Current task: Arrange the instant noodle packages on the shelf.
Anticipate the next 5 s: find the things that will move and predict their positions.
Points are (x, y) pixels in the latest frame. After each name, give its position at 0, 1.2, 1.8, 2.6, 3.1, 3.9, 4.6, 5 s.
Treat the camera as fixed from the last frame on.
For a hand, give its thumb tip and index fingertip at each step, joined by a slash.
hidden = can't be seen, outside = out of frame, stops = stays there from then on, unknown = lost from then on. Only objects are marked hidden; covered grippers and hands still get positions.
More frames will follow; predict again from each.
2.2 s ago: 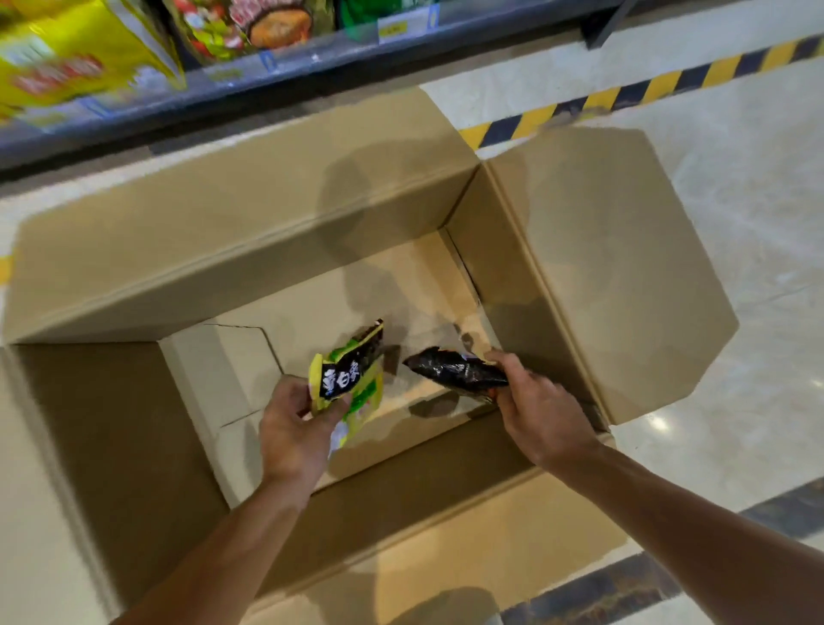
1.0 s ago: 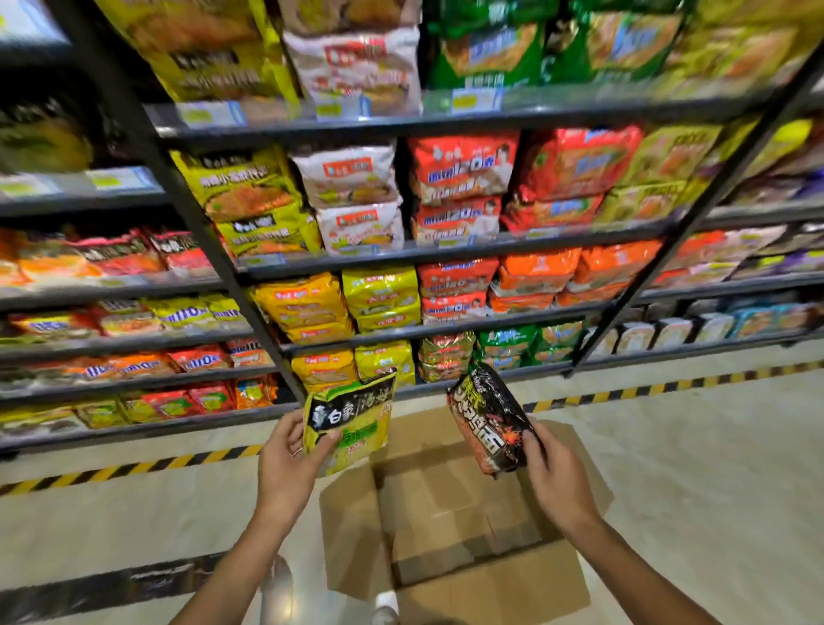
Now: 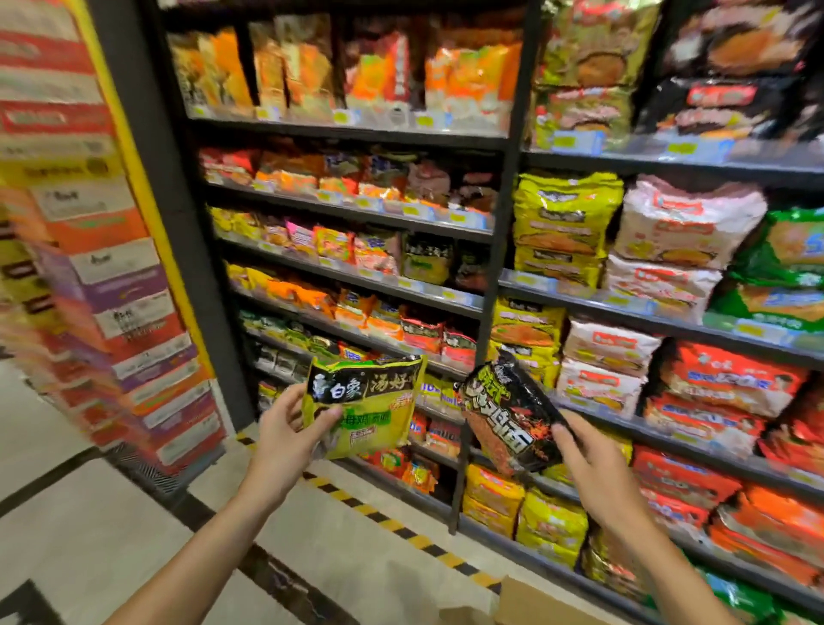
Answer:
yellow-green noodle packet with black top band: (364, 406) (337, 302) (394, 262) (428, 272) (429, 273) (422, 271) stops
black spicy noodle packet: (512, 412) (426, 303) (443, 283) (451, 269) (448, 260) (459, 274) stops
left hand: (341, 407)/(323, 379) (316, 290)/(313, 274) (377, 254)/(375, 238) (408, 258)/(406, 256) (406, 261)/(417, 247) (434, 284)/(441, 273) (416, 274)/(420, 273) (411, 222)/(419, 217)
right hand: (555, 430)/(542, 417) (447, 307)/(439, 298) (458, 285)/(453, 280) (462, 277)/(461, 270) (460, 264)/(463, 258) (468, 275)/(469, 278) (438, 280)/(453, 284) (429, 232)/(437, 220)

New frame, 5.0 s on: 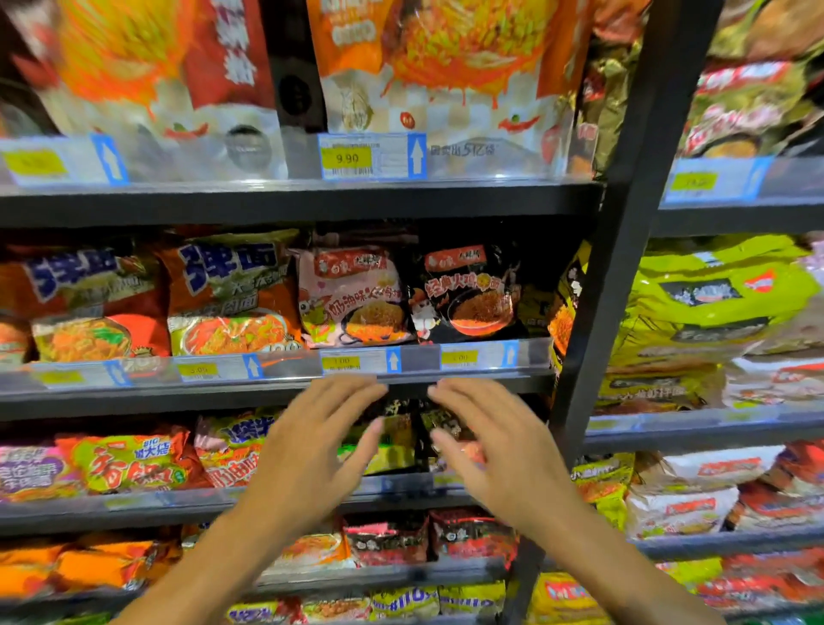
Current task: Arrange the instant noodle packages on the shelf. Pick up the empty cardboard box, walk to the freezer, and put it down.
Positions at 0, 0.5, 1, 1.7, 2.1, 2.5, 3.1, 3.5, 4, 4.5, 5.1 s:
left hand: (380, 419)/(383, 388) (404, 350)/(389, 314) (255, 374)/(259, 341) (79, 377)/(127, 324) outside outside outside outside outside outside outside
right hand: (437, 431)/(435, 389) (423, 331)/(432, 310) (347, 353)/(364, 317) (134, 365)/(179, 321) outside outside outside outside outside outside outside

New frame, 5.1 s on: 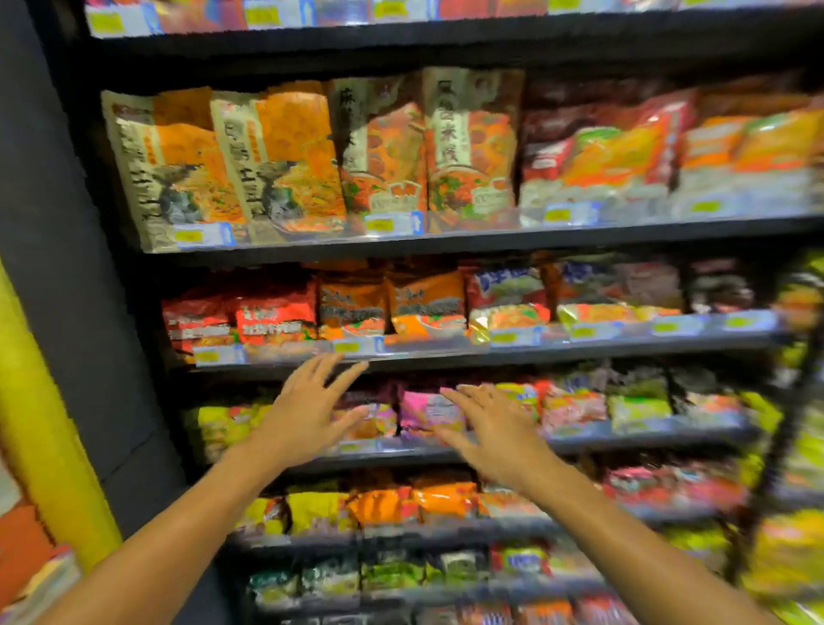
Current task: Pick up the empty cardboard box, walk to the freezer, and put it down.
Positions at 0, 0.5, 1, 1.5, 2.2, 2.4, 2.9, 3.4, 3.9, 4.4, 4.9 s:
left hand: (367, 407)/(362, 371) (513, 526)/(528, 467) outside outside outside outside outside outside outside outside outside
right hand: (440, 432)/(444, 397) (631, 585)/(652, 522) outside unknown

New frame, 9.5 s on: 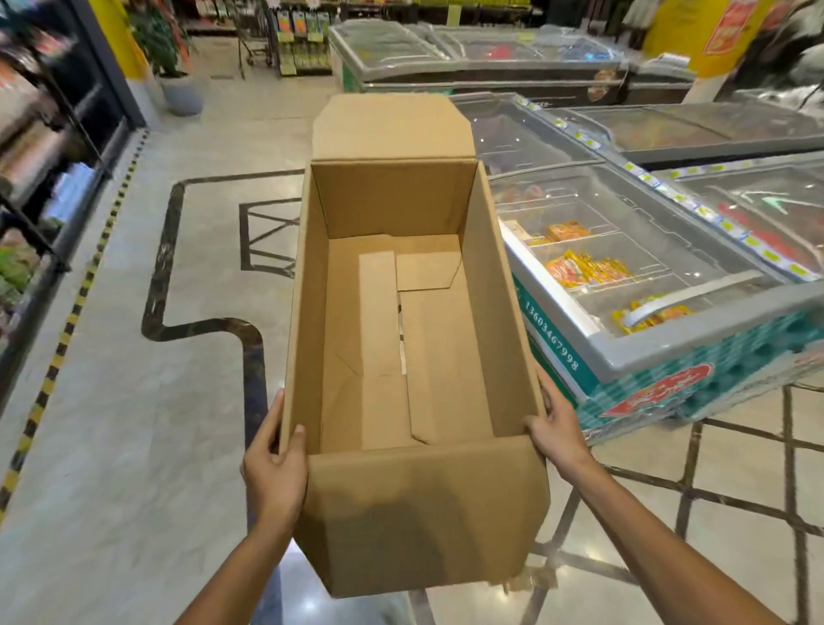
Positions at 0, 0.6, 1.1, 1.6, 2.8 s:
open brown cardboard box: (406, 329) (415, 287) (419, 323) (421, 361) (422, 354)
left hand: (299, 427)/(278, 394) (358, 353)/(344, 335) (388, 376)/(373, 363) (393, 407)/(382, 392) (395, 388)/(388, 378)
right hand: (526, 423)/(530, 359) (494, 343)/(497, 306) (486, 370)/(480, 345) (474, 397)/(471, 373) (465, 388)/(465, 373)

